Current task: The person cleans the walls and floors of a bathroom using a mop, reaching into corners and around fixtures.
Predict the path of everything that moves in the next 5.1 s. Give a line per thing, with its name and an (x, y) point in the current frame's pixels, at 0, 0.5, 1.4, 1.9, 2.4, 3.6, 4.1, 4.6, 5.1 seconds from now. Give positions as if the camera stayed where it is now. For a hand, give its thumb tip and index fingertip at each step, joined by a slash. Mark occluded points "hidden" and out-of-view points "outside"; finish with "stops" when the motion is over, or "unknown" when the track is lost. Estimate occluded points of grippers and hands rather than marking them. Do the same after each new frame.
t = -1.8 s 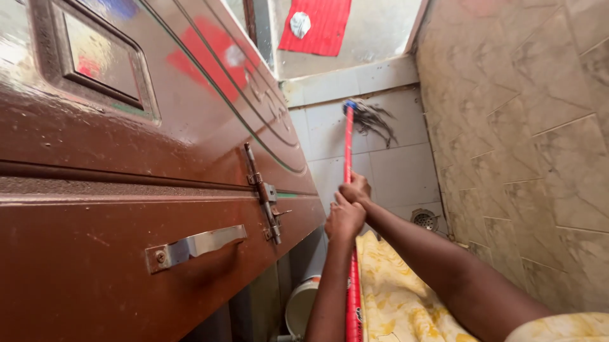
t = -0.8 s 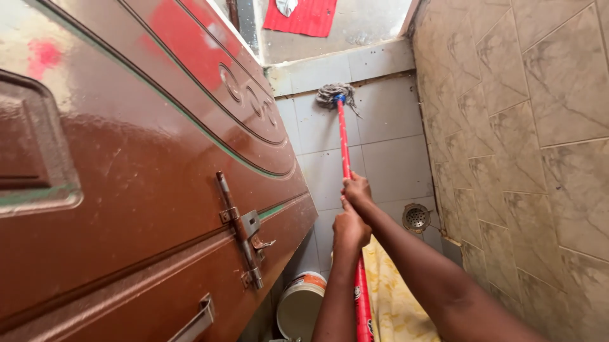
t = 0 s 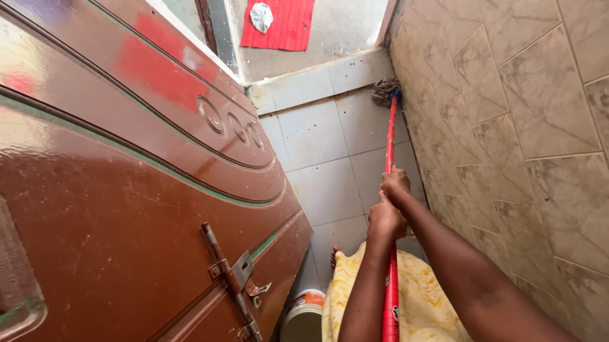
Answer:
red-handled string mop: (389, 165) (389, 199) (380, 158) (382, 162) (368, 197) (385, 177) (335, 196) (330, 218) (400, 227)
left hand: (406, 217)/(377, 188) (404, 245)/(376, 226) (391, 198)/(370, 183) (394, 211)/(378, 201) (377, 253)/(366, 233) (401, 228)/(374, 202) (349, 256)/(336, 229) (349, 280)/(338, 262) (415, 289)/(407, 279)
right hand: (387, 173)/(386, 173) (384, 204)/(384, 204) (377, 164)/(374, 163) (378, 169)/(381, 162) (363, 202)/(372, 187) (376, 185)/(383, 171) (334, 208)/(339, 188) (330, 224)/(334, 213) (394, 232)/(401, 221)

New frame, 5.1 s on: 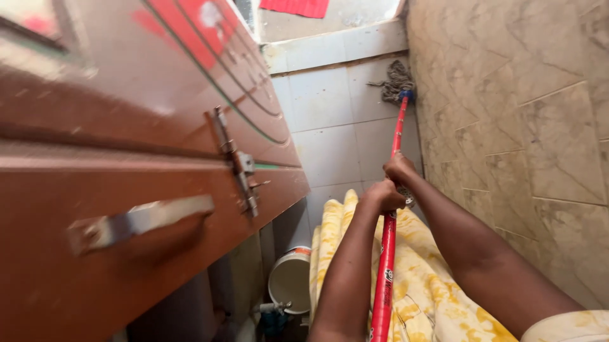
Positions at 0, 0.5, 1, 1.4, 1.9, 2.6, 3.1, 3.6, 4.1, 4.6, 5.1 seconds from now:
red-handled string mop: (395, 157) (357, 200) (315, 261) (292, 262) (299, 237) (291, 233) (317, 234) (330, 226) (311, 273) (309, 274) (347, 245)
brown door with metal handle and bolt: (162, 119) (162, 119) (280, 64) (305, 51) (291, 39) (291, 39) (291, 39) (286, 63) (120, 225) stops
metal water tap: hidden hidden (186, 99) (186, 99) (182, 88) (180, 90) (176, 90) (176, 90) (176, 90) (174, 103) (191, 82)
left hand: (403, 202)/(396, 198) (297, 225)/(288, 234) (207, 184)/(185, 172) (212, 146)/(171, 135) (181, 106)/(157, 98) (159, 97)/(154, 93) (193, 123)/(195, 118) (275, 153)/(261, 135) (204, 186)/(183, 182) (196, 197)/(174, 194) (250, 191)/(232, 185)
right hand: (388, 166)/(396, 159) (352, 192)/(355, 195) (255, 213)/(256, 204) (273, 170)/(276, 161) (203, 90)/(210, 81) (172, 89)/(180, 83) (206, 110)/(191, 85) (313, 196)/(312, 191) (223, 139)/(191, 112) (176, 102)/(170, 92) (174, 56)/(183, 68)

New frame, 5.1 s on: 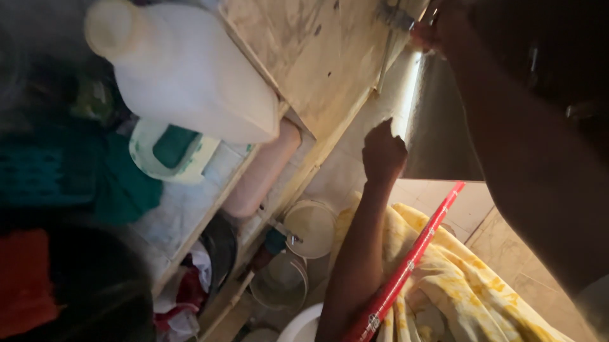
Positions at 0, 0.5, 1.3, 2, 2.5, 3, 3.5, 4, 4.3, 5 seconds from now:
red-handled string mop: (423, 242) (414, 264) (413, 266) (421, 260) (420, 234) (431, 223) (459, 252) (448, 250) (426, 229) (469, 262)
brown door with metal handle and bolt: (533, 71) (494, 129) (473, 142) (431, 95) (385, 48) stops
left hand: (399, 138)/(390, 121) (416, 210)/(413, 198) (437, 260)/(435, 247) (453, 218)/(444, 178) (428, 250)/(428, 224) (448, 251)/(439, 218) (479, 285)/(471, 271) (467, 266)/(466, 259) (443, 247)/(443, 241) (487, 295)/(479, 283)
right hand: outside/(432, 11) (398, 116)/(396, 116) (433, 242)/(431, 225) (434, 251)/(435, 238) (420, 215)/(423, 214) (424, 197)/(424, 194) (458, 230)/(457, 231) (449, 227)/(448, 228) (425, 205)/(424, 206) (468, 240)/(464, 241)

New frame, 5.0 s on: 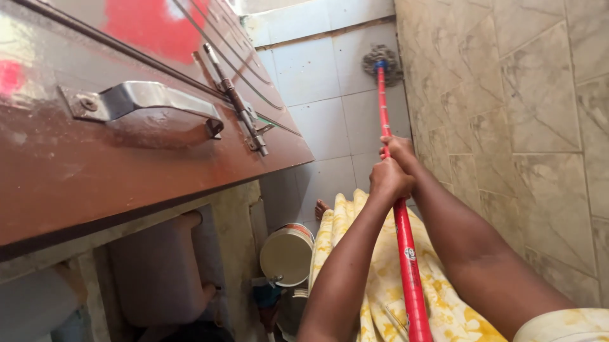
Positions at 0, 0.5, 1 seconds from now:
red-handled string mop: (389, 161) (384, 160) (390, 139)
left hand: (407, 186)/(398, 181) (405, 169)/(388, 147) (403, 145)/(398, 136)
right hand: (383, 139)/(383, 140) (379, 135)/(380, 137) (384, 115)/(384, 118)

